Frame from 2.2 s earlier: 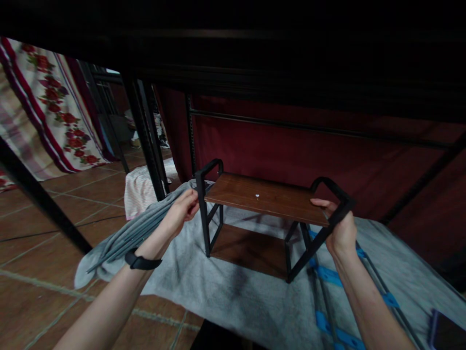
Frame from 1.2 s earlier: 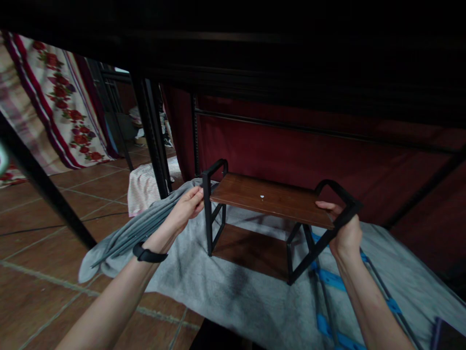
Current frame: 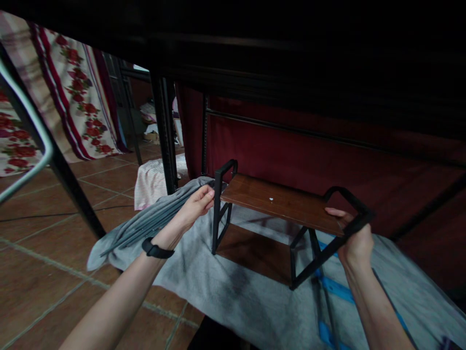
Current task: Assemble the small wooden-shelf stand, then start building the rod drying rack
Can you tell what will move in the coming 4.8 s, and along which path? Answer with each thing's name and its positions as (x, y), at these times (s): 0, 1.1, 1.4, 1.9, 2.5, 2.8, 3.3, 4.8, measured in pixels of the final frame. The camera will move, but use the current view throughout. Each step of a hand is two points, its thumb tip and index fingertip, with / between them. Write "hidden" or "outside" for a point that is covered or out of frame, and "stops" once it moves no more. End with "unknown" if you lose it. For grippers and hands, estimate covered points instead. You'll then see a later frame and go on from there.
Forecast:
left hand: (218, 192)/(212, 199) (218, 191)/(213, 197) (219, 192)/(214, 197) (219, 191)/(214, 196) (218, 192)/(214, 196) (218, 193)/(215, 196) (219, 195)/(216, 196) (212, 243)/(206, 239)
right hand: (359, 218)/(333, 213) (362, 217)/(334, 213) (360, 218)/(334, 213) (363, 219)/(335, 213) (362, 219)/(335, 213) (363, 218)/(335, 213) (364, 218)/(336, 213) (347, 250)/(335, 244)

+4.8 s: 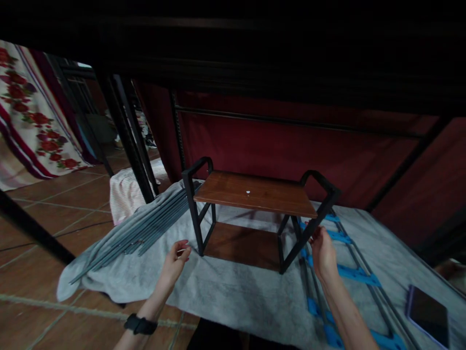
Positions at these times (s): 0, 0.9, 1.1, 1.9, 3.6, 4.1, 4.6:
wooden two-shelf stand with black frame: (248, 204) (248, 204) (248, 204) (248, 201) hidden outside outside
left hand: (194, 247)/(188, 244) (183, 244)/(179, 246) (175, 223)/(175, 224) (197, 162)/(201, 166) unknown
right hand: (322, 229)/(312, 226) (325, 245)/(324, 245) (339, 231)/(336, 227) (324, 179)/(314, 178) unknown

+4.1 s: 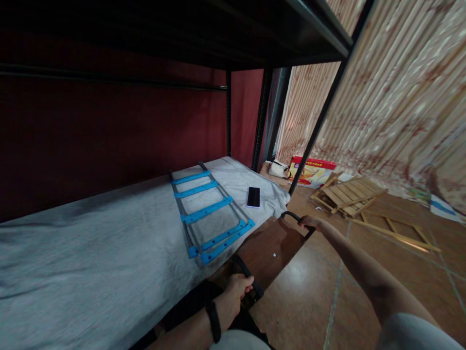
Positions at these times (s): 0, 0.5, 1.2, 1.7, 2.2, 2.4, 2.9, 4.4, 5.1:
wooden two-shelf stand with black frame: (272, 255) (266, 253) (268, 252) (268, 252) (255, 252) stops
right hand: (297, 218)/(302, 219) (286, 224)/(289, 226) (289, 219)/(290, 221) (291, 222)/(292, 214) (292, 217)/(297, 212) (289, 217)/(292, 212) (279, 221)/(283, 215) (231, 221)/(230, 217) (198, 242)/(201, 234)

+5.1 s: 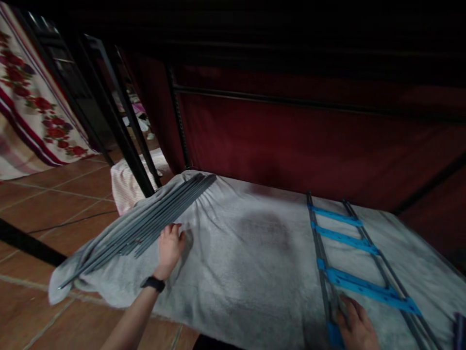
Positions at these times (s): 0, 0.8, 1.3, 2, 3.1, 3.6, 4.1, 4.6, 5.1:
ladder-like rack side frame with blue crossbars: (364, 286) (357, 277) (353, 271) (279, 257) (278, 256) (275, 259) (281, 254) (280, 260) (279, 260)
grey metal rod: hidden (179, 216) (213, 227) (216, 245) (208, 251) (204, 232) (209, 226) (214, 228) (214, 228)
left hand: (183, 233)/(182, 227) (171, 230)/(170, 228) (208, 242)/(204, 242) (206, 267)/(205, 261) (195, 256)/(197, 252) (200, 237)/(200, 233) (203, 230)/(204, 225) (264, 198)/(271, 188) (272, 198)/(278, 197)

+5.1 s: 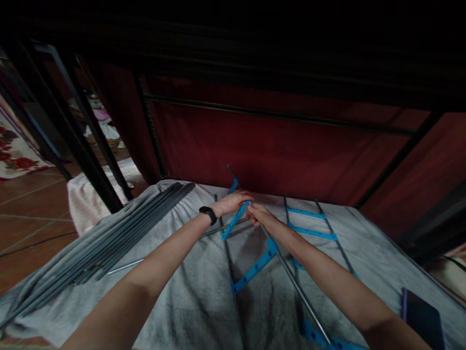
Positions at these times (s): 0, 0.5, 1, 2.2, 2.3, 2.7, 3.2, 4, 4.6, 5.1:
ladder-like rack side frame with blue crossbars: (255, 265) (254, 265) (256, 266) (258, 272) (258, 272) (259, 275) (262, 278) (261, 279) (259, 284) (265, 287)
left hand: (247, 204)/(253, 203) (243, 202)/(251, 202) (243, 203)/(251, 201) (245, 192)/(240, 199) (245, 194)/(243, 200) (243, 196)/(244, 199) (244, 199)/(246, 201) (238, 191)/(241, 198) (237, 191)/(239, 199) (235, 187)/(238, 197)
right hand: (246, 206)/(247, 210) (243, 206)/(244, 210) (245, 206)/(246, 213) (244, 211)/(246, 217) (243, 211)/(245, 217) (244, 212)/(245, 218) (243, 213)/(248, 220) (254, 228)/(257, 239) (254, 235)/(257, 244) (254, 229)/(257, 243)

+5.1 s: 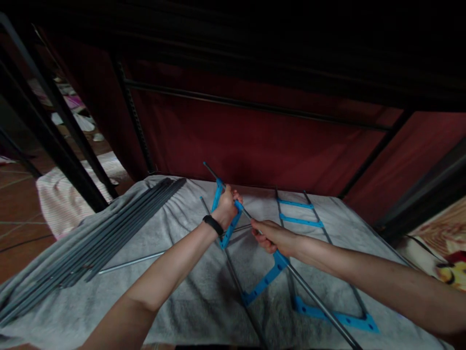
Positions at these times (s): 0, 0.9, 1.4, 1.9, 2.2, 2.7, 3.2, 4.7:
ladder-like rack side frame with blue crossbars: (263, 272) (267, 288) (282, 249) (279, 242) (276, 238) (278, 252) (284, 243) hidden
grey metal rod: (177, 249) (177, 249) (177, 249) (175, 242) (184, 232) (183, 258) (155, 281) (175, 264)
left hand: (231, 181)/(234, 191) (234, 181)/(240, 192) (212, 201)/(211, 197) (197, 234)/(197, 233) (199, 224)/(199, 224) (205, 256)/(210, 251) (195, 276)/(202, 266) (217, 267)/(220, 264)
right hand: (252, 220)/(255, 233) (262, 232)/(271, 248) (286, 197)/(290, 204) (288, 203)/(289, 206) (285, 203)/(281, 204) (300, 233)/(298, 230) (300, 217)/(294, 210) unknown

